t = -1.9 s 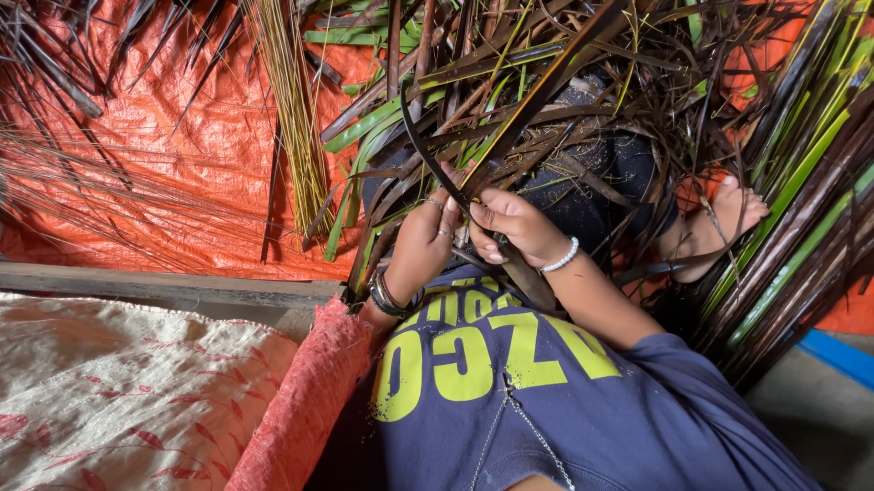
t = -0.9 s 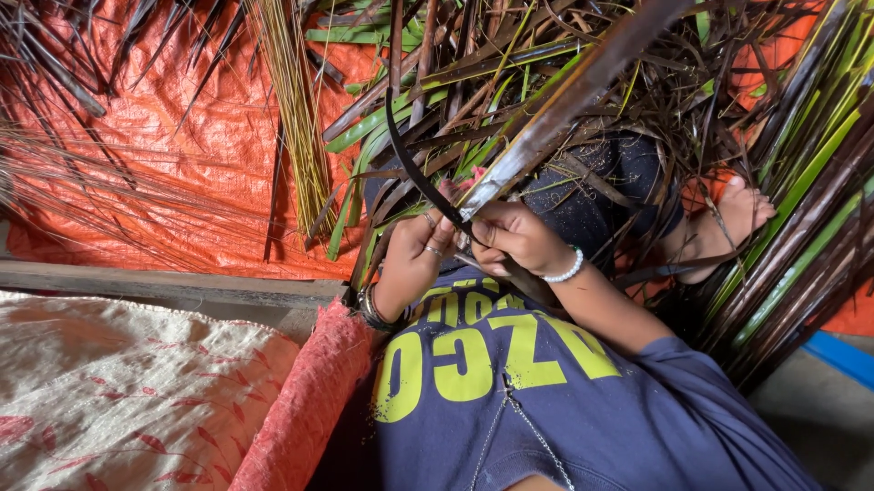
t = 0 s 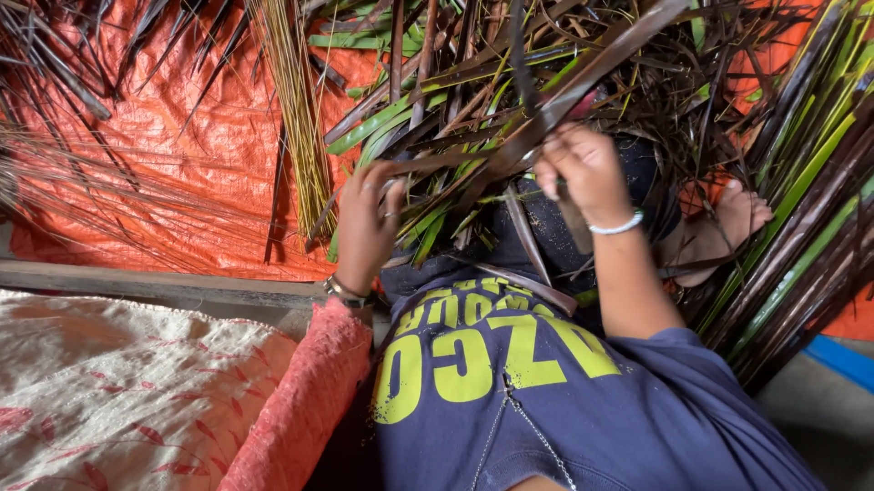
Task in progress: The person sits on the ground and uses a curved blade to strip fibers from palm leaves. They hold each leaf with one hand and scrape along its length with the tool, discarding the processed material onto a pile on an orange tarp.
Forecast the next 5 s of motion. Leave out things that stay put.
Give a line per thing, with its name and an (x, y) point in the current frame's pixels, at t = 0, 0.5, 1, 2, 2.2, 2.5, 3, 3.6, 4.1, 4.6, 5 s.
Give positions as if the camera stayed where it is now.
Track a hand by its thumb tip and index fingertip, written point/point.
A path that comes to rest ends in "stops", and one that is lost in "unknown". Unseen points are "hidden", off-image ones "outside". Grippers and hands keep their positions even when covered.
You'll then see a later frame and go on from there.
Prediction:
curved sickle with wooden handle: (538, 125) (605, 114) (718, 144) (704, 100) (703, 99) (709, 98) (487, 195) (472, 196) (466, 205) (535, 121) (720, 43)
brown palm leaf: (560, 106) (569, 117) (424, 95) (616, 116) (609, 110) (611, 111) (546, 93) (513, 82) (498, 85) (519, 129) (575, 131)
left hand: (402, 183)/(397, 168) (439, 203)/(447, 203) (403, 176)/(405, 162) (463, 227)/(462, 219) (464, 217)/(466, 202) (466, 211)/(454, 198) (457, 197)/(463, 182) (457, 199)/(455, 183) (454, 198)/(463, 215) (445, 231)/(460, 226) (389, 285)/(402, 268)
right hand: (552, 138)/(538, 149) (603, 126)/(615, 130) (770, 94)/(725, 118) (743, 62)/(759, 19) (745, 73)/(763, 33) (747, 75)/(754, 38) (501, 203)/(485, 172) (476, 198)/(460, 175) (480, 211)/(458, 195) (546, 144)/(528, 147) (715, 57)/(719, 29)

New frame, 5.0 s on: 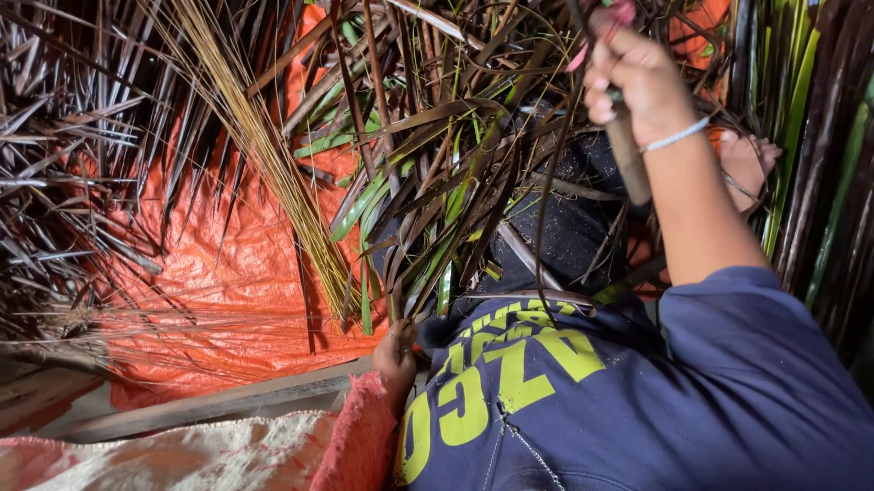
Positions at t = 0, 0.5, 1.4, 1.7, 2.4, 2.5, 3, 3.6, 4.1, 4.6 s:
curved sickle with wooden handle: (594, 48) (531, 130) (442, 247) (448, 215) (475, 155) (462, 184) (476, 145) (593, 59) (456, 239) (506, 149)
brown palm leaf: (512, 157) (518, 146) (439, 148) (442, 152) (462, 164) (453, 167) (464, 172) (499, 164) (415, 184) (490, 176)
left hand: (406, 344)/(413, 325) (386, 314)/(385, 295) (422, 259)/(421, 239) (419, 268)/(427, 248) (428, 292)/(426, 266) (426, 292)/(424, 266) (419, 317)/(419, 278) (393, 348)/(407, 329) (413, 288)/(413, 277) (430, 295)/(432, 280)

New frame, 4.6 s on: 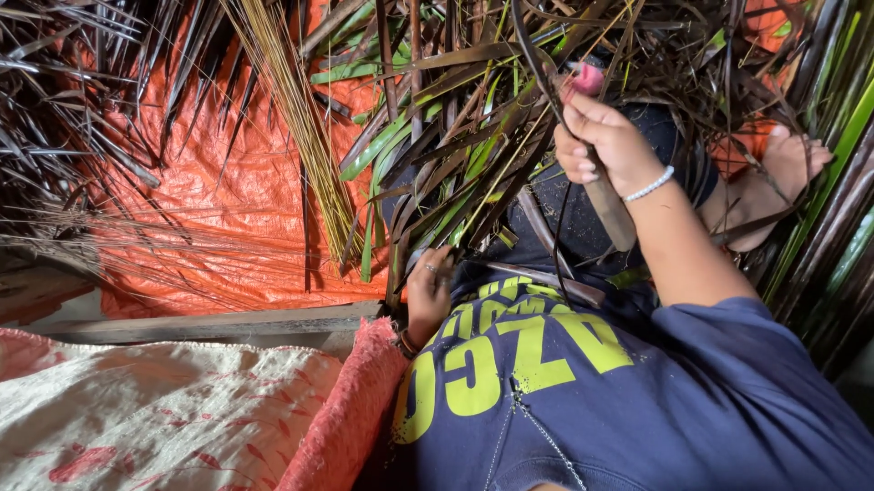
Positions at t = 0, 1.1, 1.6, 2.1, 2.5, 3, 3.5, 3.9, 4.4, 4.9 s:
curved sickle with wooden handle: (563, 116) (479, 233) (533, 139) (535, 136) (512, 156) (489, 186) (513, 177) (503, 180) (475, 232) (538, 124)
brown palm leaf: (535, 143) (473, 124) (513, 129) (514, 131) (504, 130) (505, 128) (508, 126) (518, 112) (495, 117) (511, 132)
left hand: (445, 261)/(450, 245) (448, 241)/(462, 254) (443, 256)/(455, 267) (435, 265)/(447, 267) (438, 264)/(447, 262) (445, 264)/(448, 245) (422, 263)/(442, 240) (460, 238)/(437, 198) (461, 232)/(469, 228) (438, 266)/(444, 251)
right hand: (562, 113)/(552, 130) (501, 234)/(470, 227) (545, 145)/(510, 121) (545, 145)/(513, 112) (532, 161)/(496, 135) (511, 193)/(474, 183) (520, 168)/(527, 189) (519, 182)/(487, 183) (492, 230)/(455, 224) (550, 133)/(521, 118)

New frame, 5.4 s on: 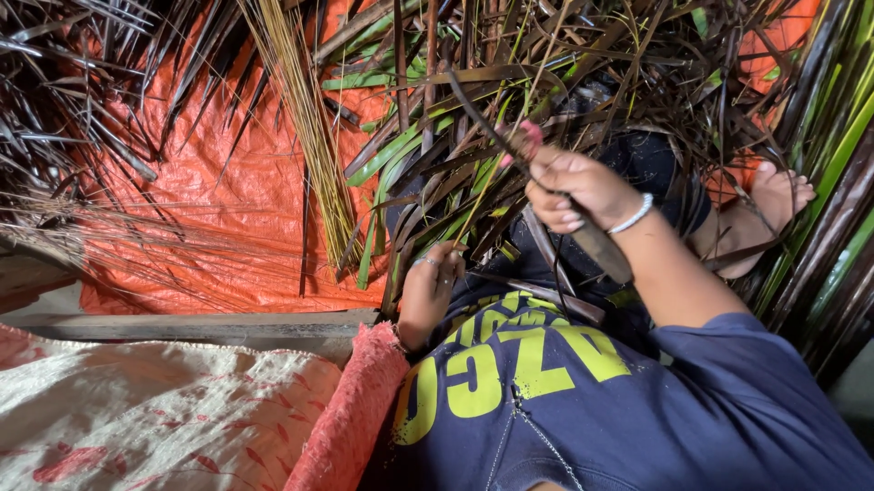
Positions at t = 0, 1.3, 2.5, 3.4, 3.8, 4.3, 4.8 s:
curved sickle with wooden handle: (522, 161) (527, 132) (641, 90) (482, 217) (482, 215) (584, 125) (474, 211)
brown palm leaf: (508, 143) (498, 120) (546, 172) (508, 163) (531, 145) (101, 354) (499, 127)
left hand: (454, 256)/(466, 247) (453, 193)/(468, 194) (424, 279)/(434, 280) (446, 258)/(447, 250) (427, 241)/(440, 214) (185, 299)/(181, 287) (445, 207)/(461, 217)
right hand: (537, 168)/(519, 168) (553, 154)/(505, 136) (642, 93)/(622, 58) (493, 221)/(467, 203) (492, 214)/(466, 200) (582, 124)/(587, 131) (498, 212)/(466, 182)

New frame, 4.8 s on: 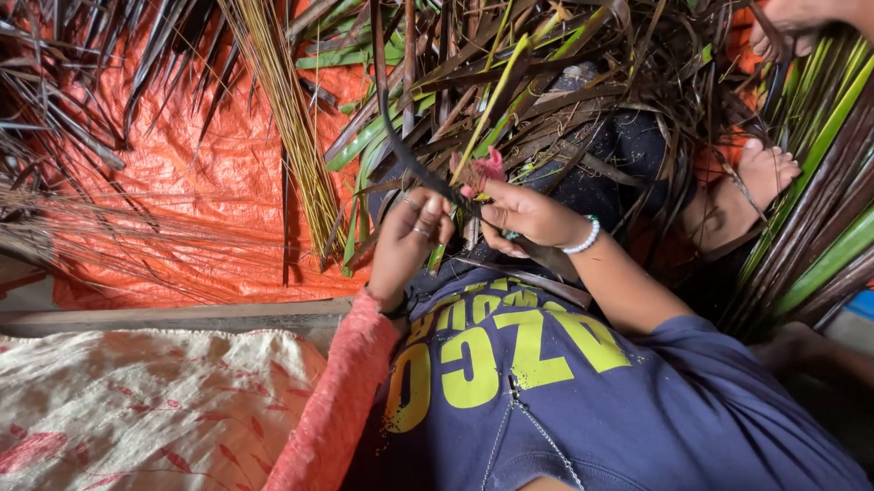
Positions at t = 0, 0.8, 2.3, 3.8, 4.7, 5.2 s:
curved sickle with wooden handle: (464, 205) (477, 193) (497, 156) (518, 132) (556, 111) (573, 108)
brown palm leaf: (489, 116) (486, 131) (492, 149) (484, 158) (502, 162) (385, 150)
left hand: (434, 200)/(450, 210) (455, 221)/(463, 226) (454, 236)/(467, 239) (444, 240)/(451, 239) (432, 241)/(443, 248) (370, 226)/(378, 227)
right hand: (489, 205)/(456, 174) (491, 199)/(461, 177) (502, 157)/(485, 161) (530, 142)/(541, 157) (550, 112)/(561, 132) (565, 109)/(577, 119)

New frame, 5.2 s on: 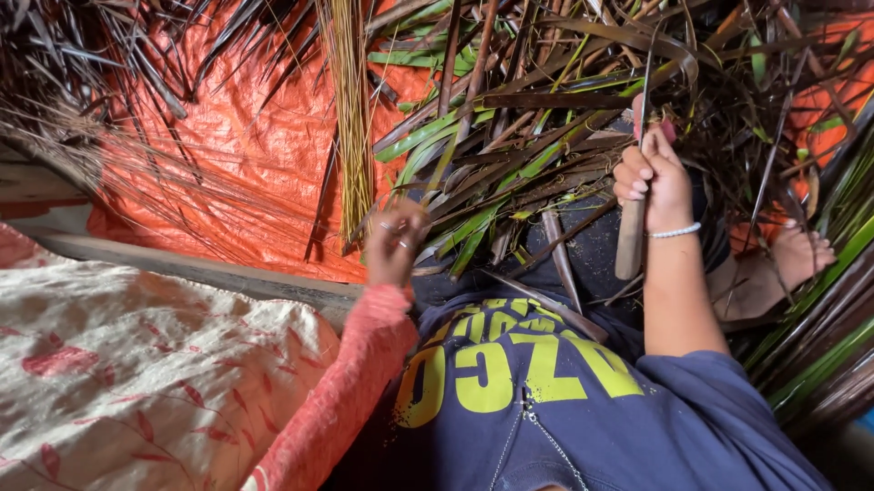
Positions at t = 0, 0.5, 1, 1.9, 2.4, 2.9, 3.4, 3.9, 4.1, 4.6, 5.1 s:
curved sickle with wooden handle: (639, 143) (546, 171) (540, 175) (714, 163) (853, 154) (628, 214) (517, 226) (517, 232) (511, 219) (504, 232) (479, 203)
green palm leaf: hidden hidden hidden hidden (789, 121) (567, 52) (583, 84) (726, 67) (732, 147) (589, 82) (687, 83)
left hand: (419, 213)/(426, 216) (245, 138)/(246, 103) (330, 172)/(344, 138) (345, 141)/(341, 108) (483, 152)/(506, 140) (429, 196)/(421, 183) (504, 222)/(508, 240) (483, 217)/(490, 202) (478, 211)/(491, 188) (496, 229)/(493, 251) (459, 213)/(468, 195)
right hand: (630, 143)/(641, 155) (546, 173)/(539, 152) (542, 168)/(527, 149) (840, 228)/outside (778, 177)/(823, 160) (618, 238)/(598, 265) (540, 238)/(508, 218) (530, 234)/(502, 209) (523, 223)/(497, 211) (528, 234)/(495, 236) (502, 214)/(483, 216)

